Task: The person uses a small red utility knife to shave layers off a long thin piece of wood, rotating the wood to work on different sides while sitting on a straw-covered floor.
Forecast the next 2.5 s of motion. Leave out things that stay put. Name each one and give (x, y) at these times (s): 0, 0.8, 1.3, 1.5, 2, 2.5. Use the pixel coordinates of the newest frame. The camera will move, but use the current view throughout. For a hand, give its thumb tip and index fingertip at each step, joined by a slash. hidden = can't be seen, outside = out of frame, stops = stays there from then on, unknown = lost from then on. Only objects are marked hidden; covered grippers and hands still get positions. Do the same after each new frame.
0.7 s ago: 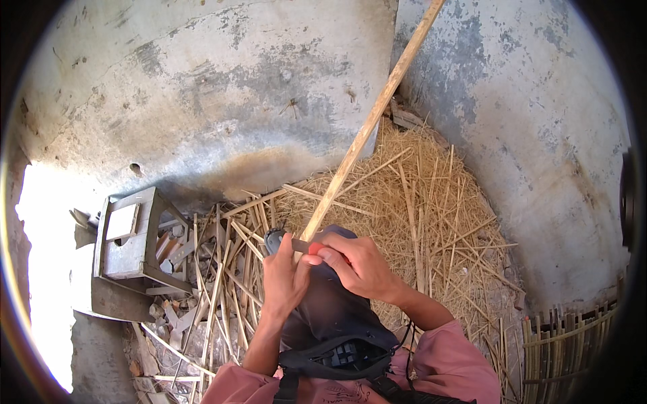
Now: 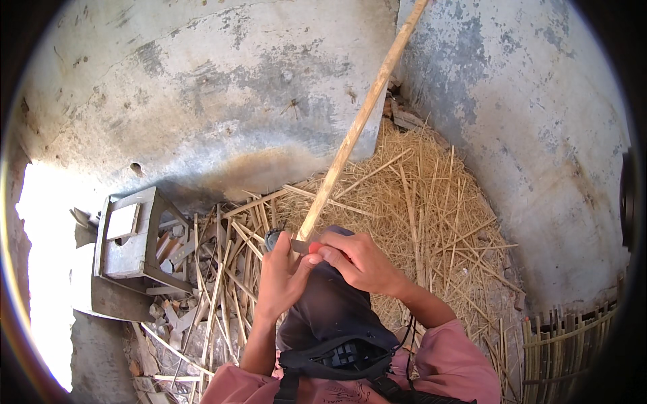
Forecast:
long thin wooden strip: (362, 117) (357, 114) (375, 118) (396, 124) (364, 115) (374, 120)
right hand: (322, 250)/(322, 252) (319, 243)/(316, 246) (322, 244)/(325, 247) (322, 248)/(324, 251) (316, 251)/(313, 240) (318, 253)/(314, 251)

